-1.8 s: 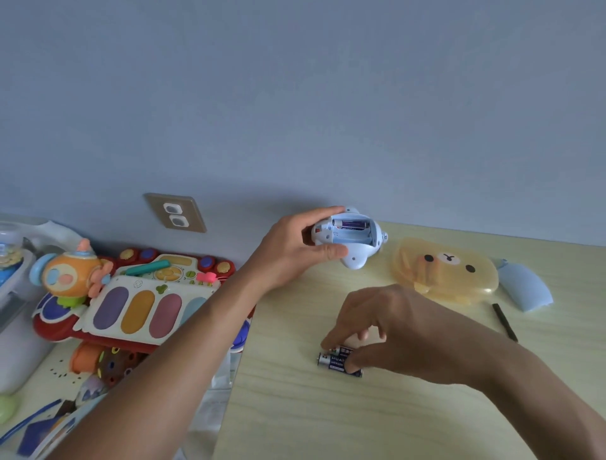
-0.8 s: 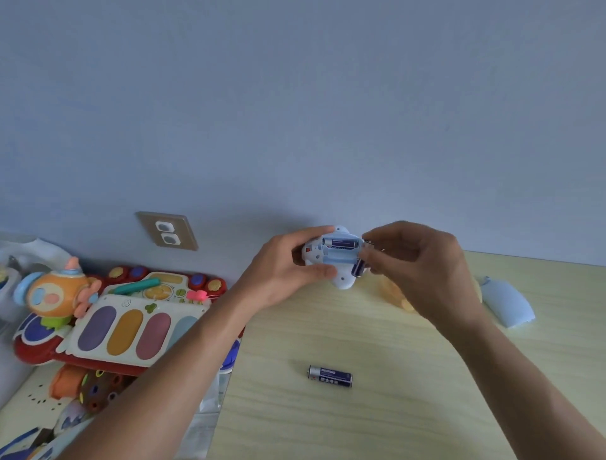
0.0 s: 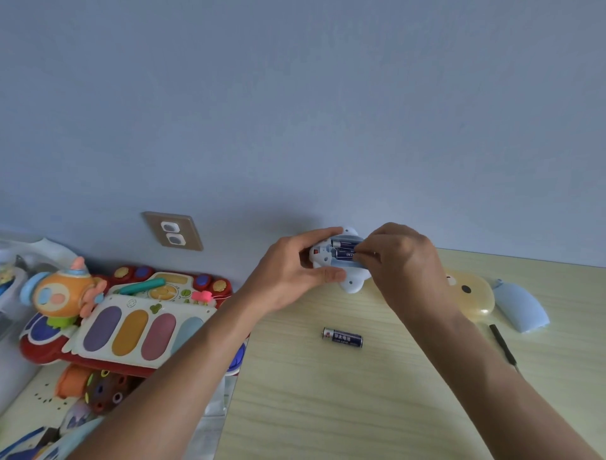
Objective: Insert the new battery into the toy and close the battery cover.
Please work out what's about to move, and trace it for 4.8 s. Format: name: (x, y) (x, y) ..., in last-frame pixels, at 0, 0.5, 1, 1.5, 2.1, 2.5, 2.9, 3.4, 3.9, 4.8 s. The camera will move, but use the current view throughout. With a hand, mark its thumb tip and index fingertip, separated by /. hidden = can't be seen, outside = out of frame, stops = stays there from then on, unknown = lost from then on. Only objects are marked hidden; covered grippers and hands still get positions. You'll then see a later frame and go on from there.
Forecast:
light blue plastic toy: (342, 259) (341, 258) (341, 252) (339, 246) (336, 249) (335, 251) (335, 251) (336, 252) (347, 253) (358, 258)
dark blue AA battery: (345, 254) (345, 254) (346, 248) (342, 244) (337, 246) (334, 246) (335, 246) (337, 247) (350, 250) (362, 255)
dark blue AA battery: (343, 338) (343, 338) (343, 338) (344, 289) (355, 244) (342, 251) (334, 255) (334, 255) (354, 259) (370, 266)
light blue battery cover: (521, 306) (521, 306) (521, 306) (521, 306) (521, 306) (521, 306) (521, 306) (521, 306) (521, 306) (522, 278)
left hand: (344, 276)/(339, 230) (344, 274)/(340, 230) (342, 266)/(335, 222) (340, 261)/(333, 218) (336, 268)/(331, 223) (338, 268)/(330, 223) (338, 268)/(332, 223) (337, 269)/(332, 224) (346, 274)/(343, 226) (360, 275)/(355, 231)
right hand: (367, 255)/(365, 265) (368, 257)/(359, 260) (371, 252)/(371, 241) (347, 309)/(365, 286) (356, 254)/(347, 237) (349, 247)/(349, 239) (353, 256)/(337, 253) (366, 260)/(341, 263) (414, 248)/(407, 231) (512, 296)/(528, 269)

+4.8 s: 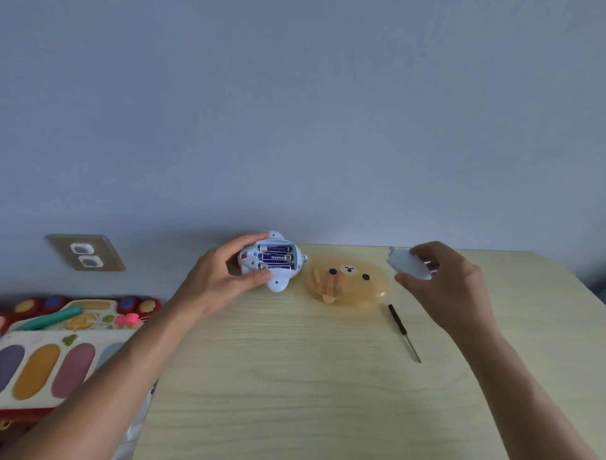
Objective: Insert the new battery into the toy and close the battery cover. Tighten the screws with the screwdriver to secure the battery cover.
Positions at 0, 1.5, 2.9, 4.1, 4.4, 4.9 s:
light blue battery cover: (409, 264) (281, 254) (279, 259) stops
small black screwdriver: (403, 331) hidden hidden (421, 298) (305, 242) (273, 230)
left hand: (273, 275)/(270, 236) (249, 244)/(268, 237) (280, 277)/(273, 242) stops
right hand: (400, 278)/(410, 256) (282, 275)/(276, 241) (291, 253)/(285, 232) (414, 284)/(410, 287) (314, 231)/(304, 225) (285, 222)/(279, 219)

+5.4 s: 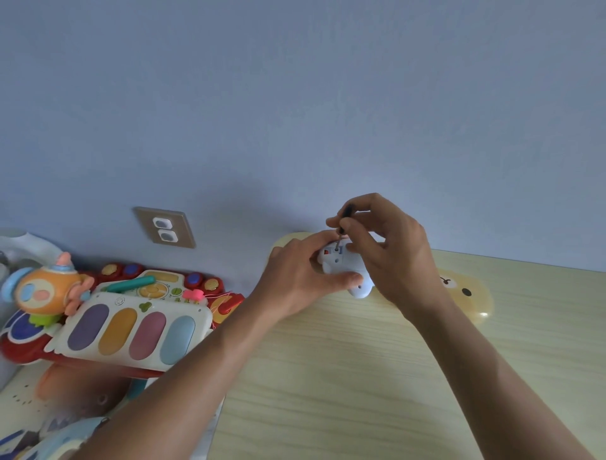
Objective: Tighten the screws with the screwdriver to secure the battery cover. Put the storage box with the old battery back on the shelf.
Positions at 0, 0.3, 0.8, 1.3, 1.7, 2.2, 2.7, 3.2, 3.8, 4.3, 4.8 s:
small black screwdriver: (343, 226) (344, 223) (348, 218) (341, 227) (342, 227) (344, 229) (344, 229) (378, 207) (531, 283) (500, 299) outside
yellow bear-face storage box: (454, 296) (454, 296) (454, 296) (454, 296) (454, 296) (454, 296) (454, 296) (454, 296) (473, 304) (468, 301) outside
left hand: (362, 274)/(349, 241) (363, 278)/(351, 243) (359, 211)/(357, 199) (348, 201)/(357, 192) (354, 203)/(360, 193) (354, 203)/(363, 195) (357, 203)/(363, 193) (356, 193)/(360, 178) (448, 302)/(423, 276) (444, 314)/(407, 276) (558, 266)/(497, 192)
right hand: (347, 220)/(342, 217) (343, 226)/(342, 226) (347, 221)/(340, 220) (343, 219)/(334, 218) (343, 221)/(335, 220) (345, 220)/(338, 218) (344, 222)/(342, 224) (370, 206)/(370, 217) (495, 276)/(493, 268) (445, 310)/(473, 313) (567, 272)/(604, 230)

